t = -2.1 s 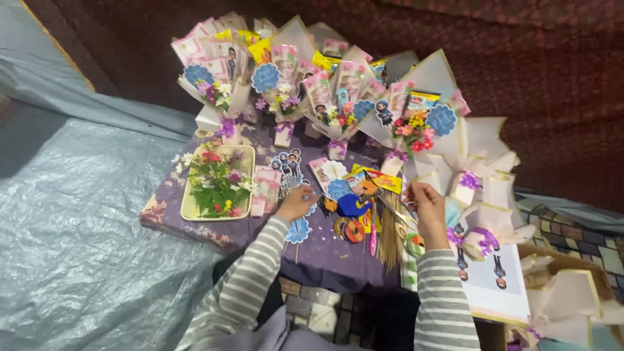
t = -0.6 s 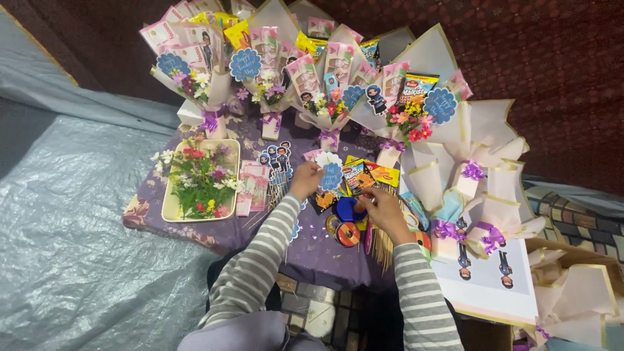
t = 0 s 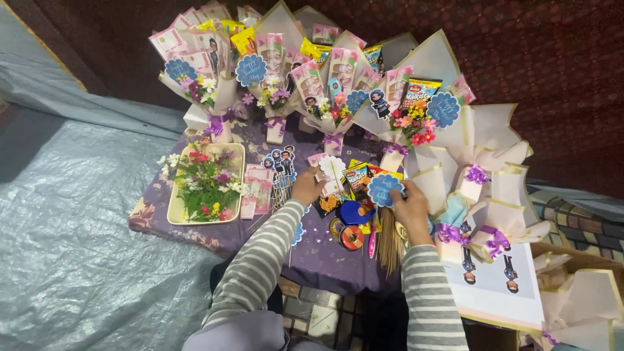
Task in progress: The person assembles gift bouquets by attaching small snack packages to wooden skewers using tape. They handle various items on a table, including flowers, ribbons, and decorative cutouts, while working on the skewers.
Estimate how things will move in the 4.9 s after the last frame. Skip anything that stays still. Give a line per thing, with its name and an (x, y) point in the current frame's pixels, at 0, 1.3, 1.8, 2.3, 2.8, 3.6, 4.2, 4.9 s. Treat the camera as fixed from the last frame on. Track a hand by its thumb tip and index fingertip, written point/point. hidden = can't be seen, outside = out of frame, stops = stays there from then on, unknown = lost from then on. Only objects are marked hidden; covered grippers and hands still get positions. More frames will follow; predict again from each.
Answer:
blue scalloped greeting topper: (384, 189) (391, 184) (385, 187) (331, 206) (319, 221) stops
white scalloped topper on a stick: (332, 172) (299, 162) (287, 175) (280, 176) stops
pink banknote on a stick: (319, 166) (319, 166) (319, 166) (314, 162) (301, 156) (294, 177) stops
left hand: (326, 180)/(318, 171) (300, 192)/(300, 187) (314, 182)/(305, 184) (319, 176)/(315, 169) (301, 169)/(301, 159) (340, 197)/(335, 178) (361, 228)/(346, 200) (346, 220)/(338, 204)
right hand: (394, 192)/(397, 184) (399, 187)/(403, 178) (395, 191)/(398, 182) (344, 215)/(342, 199) (374, 200)/(373, 191) (416, 208)/(411, 203) (408, 211)/(414, 201) (384, 223)/(391, 225)

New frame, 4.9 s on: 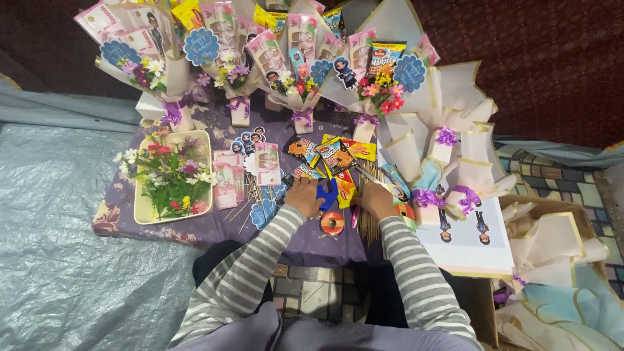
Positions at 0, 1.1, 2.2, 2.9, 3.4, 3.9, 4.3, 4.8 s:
wooden skewer: hidden (364, 179) (347, 164) (342, 157) (341, 153) (340, 157) (339, 161) (337, 171)
left hand: (323, 201)/(312, 186) (323, 192)/(316, 181) (319, 190)/(321, 189) (305, 172)/(309, 172) (294, 158)/(302, 166) (299, 168)/(300, 172) (303, 173)/(303, 180) (308, 179)/(311, 188)
right hand: (360, 199)/(368, 200) (370, 176)/(375, 192) (381, 139)/(382, 139) (382, 142)/(389, 138) (393, 140)/(391, 145) (390, 141)/(390, 147) (383, 144)/(383, 151) (351, 151)/(351, 163)

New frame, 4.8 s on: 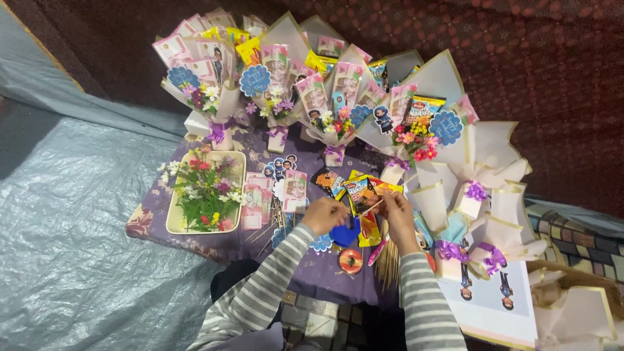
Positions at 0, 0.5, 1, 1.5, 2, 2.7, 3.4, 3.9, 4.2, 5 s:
Malkist snack packet: (362, 194) (362, 194) (360, 187) (350, 178) (362, 193) (365, 202) (364, 200) (365, 200) (367, 203) (347, 186)
wooden skewer: (371, 207) (367, 208) (360, 199) (346, 201) (391, 207) (384, 197) (389, 194) (386, 189) (382, 184) (371, 207)
left hand: (343, 210)/(344, 219) (338, 209)/(338, 217) (341, 204)/(345, 207) (322, 173)/(343, 178) (355, 198)/(354, 185) (363, 212)/(363, 196) (355, 202)/(362, 192) (358, 207)/(367, 195) (354, 208)/(362, 198) (344, 185)/(331, 183)
right hand: (387, 189)/(386, 201) (367, 202)/(368, 204) (369, 199)/(370, 200) (346, 206)/(345, 202) (402, 189)/(391, 184) (375, 194)/(382, 197) (371, 198)/(377, 203) (378, 197)/(373, 201) (379, 199)/(375, 203) (363, 204)/(365, 204)

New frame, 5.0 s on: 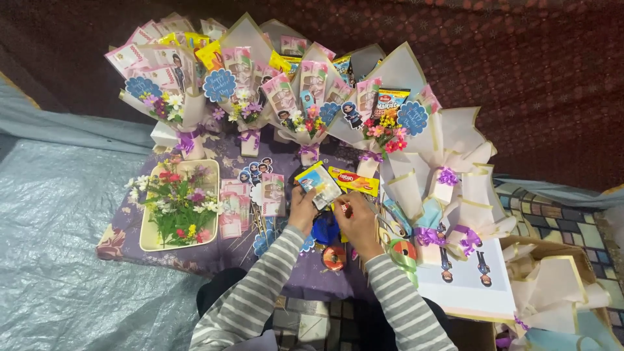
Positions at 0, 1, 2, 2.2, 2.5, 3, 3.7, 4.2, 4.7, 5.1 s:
Malkist snack packet: (318, 185) (303, 177) (341, 197) (342, 187) (333, 189) (336, 191) (337, 197) (341, 201) (342, 205) (345, 200)
wooden skewer: (343, 204) (342, 203) (379, 175) (381, 178) (397, 181) (407, 181) (386, 180) (385, 183) (383, 182) (387, 186)
left hand: (316, 184)/(304, 183) (296, 182)/(290, 181) (316, 190)/(331, 196) (325, 191)/(332, 186) (329, 195)/(324, 186) (334, 197)/(327, 187) (334, 202)/(329, 192) (335, 208)/(332, 202) (337, 212)/(333, 208) (337, 211)/(332, 198)
right hand: (336, 201)/(338, 201) (329, 208)/(332, 206) (369, 185)/(362, 185) (377, 184)/(365, 185) (399, 178)/(396, 172) (397, 178)/(408, 176) (363, 185)/(368, 186) (379, 180)/(373, 188) (375, 182)/(371, 190) (378, 180)/(376, 193)

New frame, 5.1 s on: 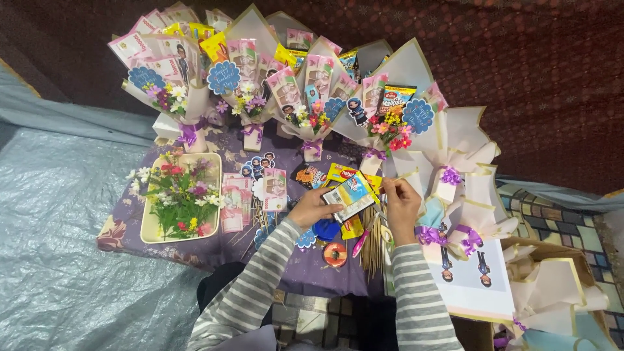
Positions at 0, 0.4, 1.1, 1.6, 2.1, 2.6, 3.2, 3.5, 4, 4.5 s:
Malkist snack packet: (350, 196) (351, 198) (358, 201) (359, 202) (351, 209) (351, 211) (348, 204) (321, 177) (294, 160) (286, 159)
wooden skewer: (394, 183) (400, 182) (409, 178) (404, 182) (388, 175) (388, 180) (369, 189) (340, 204) (320, 210) (318, 213)
left hand: (342, 207)/(337, 194) (341, 209)/(336, 198) (341, 219)/(342, 202) (343, 215)/(340, 203) (351, 222)/(348, 211) (347, 224)/(344, 219) (348, 215)/(342, 215) (328, 186)/(325, 178) (303, 167)/(300, 161) (299, 169)/(292, 160)
right hand: (385, 177)/(383, 190) (384, 180)/(384, 193) (396, 178)/(392, 193) (394, 178)/(390, 192) (376, 182)/(381, 174) (392, 178)/(393, 174) (364, 188)/(367, 190) (350, 195)/(340, 198) (323, 221)/(318, 215) (330, 226)/(321, 220)

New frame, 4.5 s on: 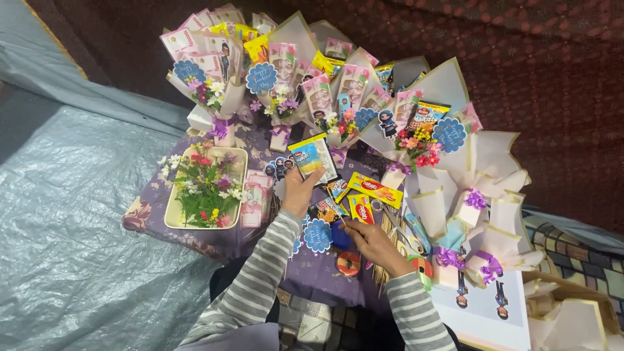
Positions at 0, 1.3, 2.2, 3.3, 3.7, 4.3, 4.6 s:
blue tape dispenser: (342, 235) (342, 235) (378, 200) (371, 203) (359, 189) hidden hidden
Malkist snack packet: (313, 161) (334, 171) (349, 187) (344, 182) (336, 175) (342, 182) (344, 182)
wooden skewer: (339, 217) hidden hidden hidden (353, 226) (359, 223) (360, 223)
left hand: (324, 172)/(318, 162) (343, 183)/(338, 176) (350, 200)/(348, 192) (347, 195)/(347, 187) (346, 185)/(340, 182) (353, 192)/(343, 186) (355, 193)/(345, 187)
right hand: (350, 231)/(341, 224) (391, 214)/(392, 215) (372, 205)/(392, 196) (386, 208)/(388, 216) (373, 208)/(370, 208) (359, 208)/(367, 198) (360, 207)/(373, 199)

